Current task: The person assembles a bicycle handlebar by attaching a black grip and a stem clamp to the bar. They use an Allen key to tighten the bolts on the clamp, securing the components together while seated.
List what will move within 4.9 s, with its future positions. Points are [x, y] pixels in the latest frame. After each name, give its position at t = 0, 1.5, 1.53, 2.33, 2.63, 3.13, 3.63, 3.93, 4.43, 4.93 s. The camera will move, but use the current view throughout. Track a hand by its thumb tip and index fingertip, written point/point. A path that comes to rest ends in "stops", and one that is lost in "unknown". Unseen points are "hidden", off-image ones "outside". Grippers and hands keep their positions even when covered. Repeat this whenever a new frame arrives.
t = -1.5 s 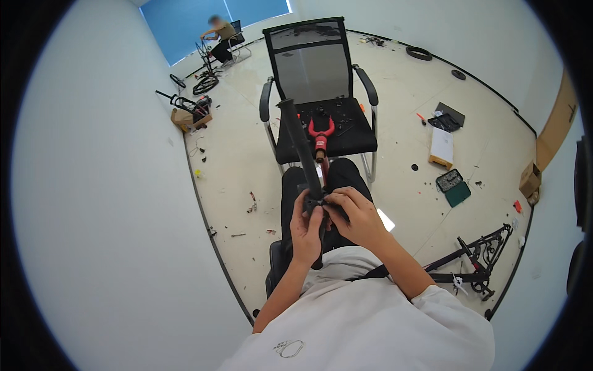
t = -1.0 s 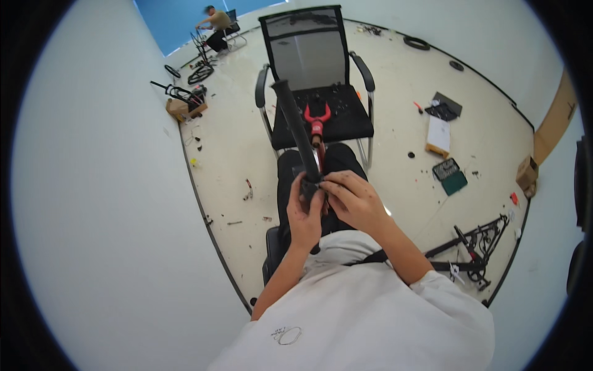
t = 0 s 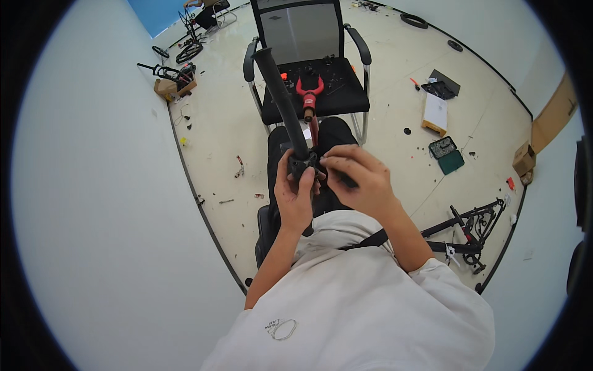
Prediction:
black handlebar with stem clamp: [296, 137] [295, 151] [295, 150] [287, 142] [295, 146] [301, 144] [284, 138] [287, 140] [274, 133] [286, 140]
left hand: [310, 169]/[296, 149] [284, 183]/[302, 155] [284, 182]/[301, 155] [273, 168]/[295, 149] [279, 171]/[304, 155] [287, 168]/[306, 154] [289, 164]/[285, 152] [292, 165]/[286, 152] [286, 162]/[278, 150] [302, 170]/[285, 156]
right hand: [331, 170]/[329, 160] [324, 157]/[317, 163] [324, 156]/[318, 163] [324, 153]/[321, 164] [323, 153]/[321, 163] [325, 150]/[313, 160] [334, 166]/[325, 161] [324, 162]/[321, 159] [314, 172]/[313, 165] [313, 165]/[312, 156]

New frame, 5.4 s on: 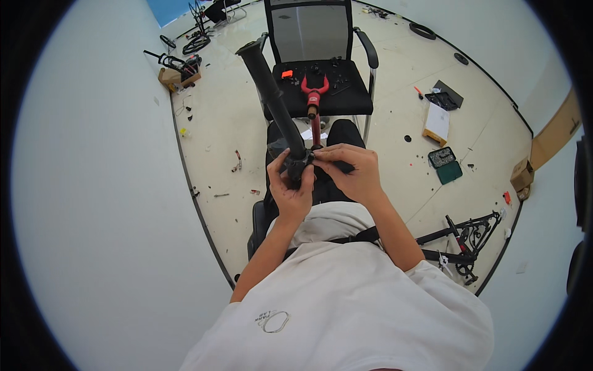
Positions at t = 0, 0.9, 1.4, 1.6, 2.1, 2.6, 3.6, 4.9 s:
black handlebar with stem clamp: [292, 134] [298, 137] [294, 136] [291, 136] [296, 132] [301, 126] [299, 130] [300, 134]

